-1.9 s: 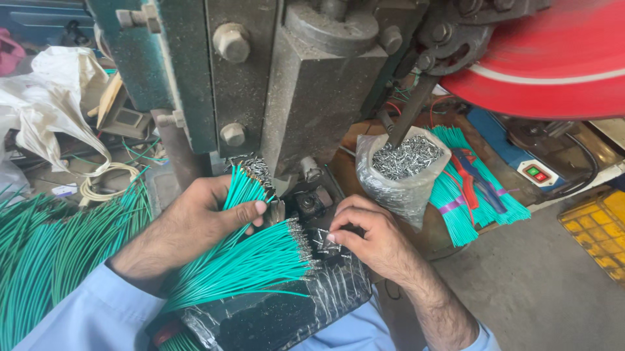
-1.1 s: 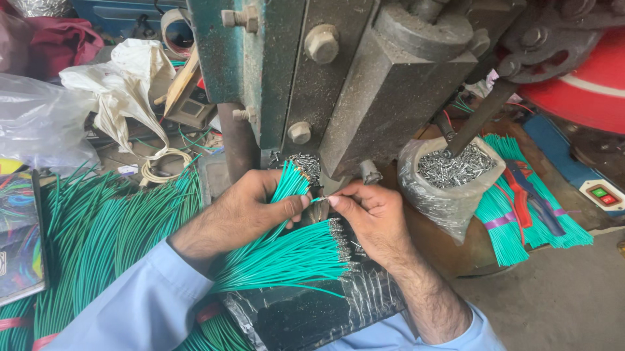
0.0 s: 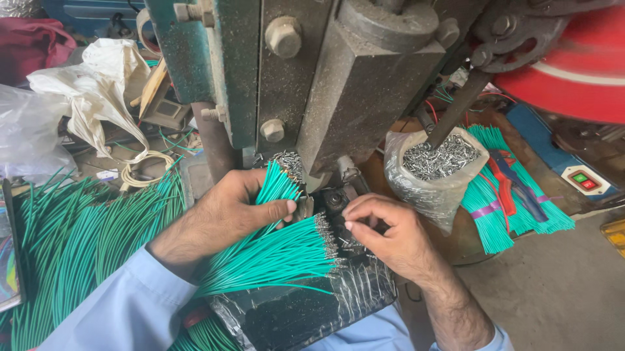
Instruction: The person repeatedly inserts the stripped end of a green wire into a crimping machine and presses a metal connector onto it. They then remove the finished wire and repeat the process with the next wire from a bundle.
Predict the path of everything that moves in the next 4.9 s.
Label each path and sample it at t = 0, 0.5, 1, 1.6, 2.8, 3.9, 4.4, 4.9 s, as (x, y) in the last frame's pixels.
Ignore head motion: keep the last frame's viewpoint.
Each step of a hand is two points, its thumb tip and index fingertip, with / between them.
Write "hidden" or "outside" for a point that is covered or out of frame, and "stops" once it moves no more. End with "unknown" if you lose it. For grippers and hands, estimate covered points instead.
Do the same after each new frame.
right hand: (351, 225)/(349, 219) (325, 197)/(320, 192) (318, 198)/(314, 196) (345, 242)/(345, 235) (318, 199)/(314, 195) (354, 227)/(355, 221) (333, 193)/(328, 185) (319, 198)/(317, 195)

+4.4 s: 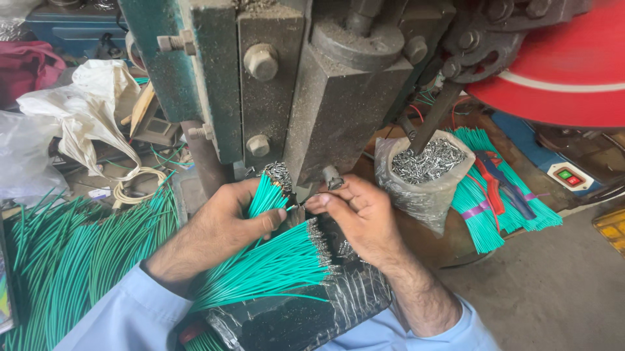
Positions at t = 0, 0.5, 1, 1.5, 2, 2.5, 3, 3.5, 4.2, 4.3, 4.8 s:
right hand: (324, 201)/(319, 193) (312, 206)/(309, 203) (310, 207)/(308, 207) (349, 234)/(339, 229) (348, 238)/(346, 232) (327, 203)/(321, 198) (312, 206)/(307, 204) (329, 220)/(322, 213) (342, 216)/(338, 208) (334, 207)/(326, 201) (313, 206)/(309, 202)

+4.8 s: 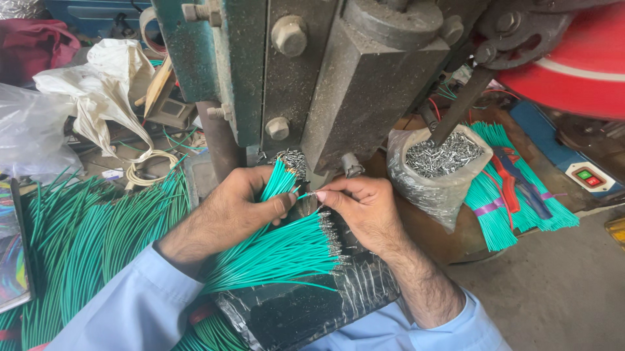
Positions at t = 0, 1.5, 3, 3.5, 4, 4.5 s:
right hand: (323, 196)/(319, 192) (325, 193)/(320, 190) (367, 226)/(363, 218) (362, 220)/(361, 216) (335, 197)/(332, 188) (323, 196)/(321, 194)

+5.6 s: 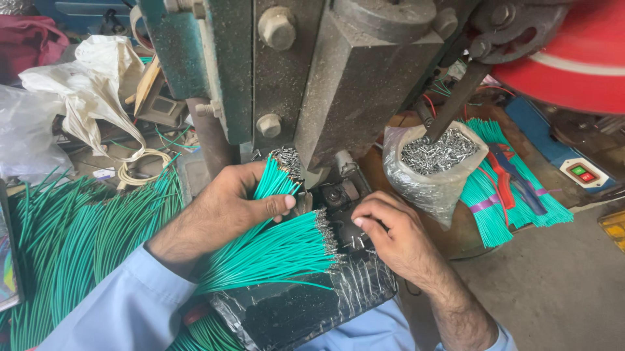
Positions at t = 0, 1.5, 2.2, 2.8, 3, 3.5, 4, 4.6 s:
right hand: (360, 220)/(359, 216) (369, 223)/(360, 213) (328, 191)/(323, 185) (321, 192)/(319, 188) (318, 194)/(316, 191) (318, 197)/(312, 191) (364, 240)/(362, 232) (324, 192)/(319, 187)

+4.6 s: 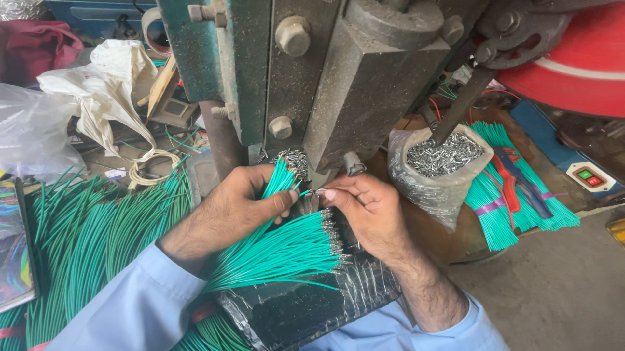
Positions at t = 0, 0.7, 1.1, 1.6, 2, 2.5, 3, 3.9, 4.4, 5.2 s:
left hand: (295, 198)/(293, 204) (298, 206)/(299, 201) (298, 202)/(298, 206) (295, 198)/(294, 205) (296, 198)/(294, 206) (301, 214)/(299, 207) (296, 200)/(295, 205) stops
right hand: (330, 194)/(325, 189) (336, 209)/(329, 203) (361, 236)/(359, 229) (335, 196)/(327, 189) (324, 196)/(321, 191) (345, 218)/(338, 209) (357, 208)/(347, 201) (324, 195)/(320, 193) (327, 202)/(321, 196) (374, 243)/(374, 235)

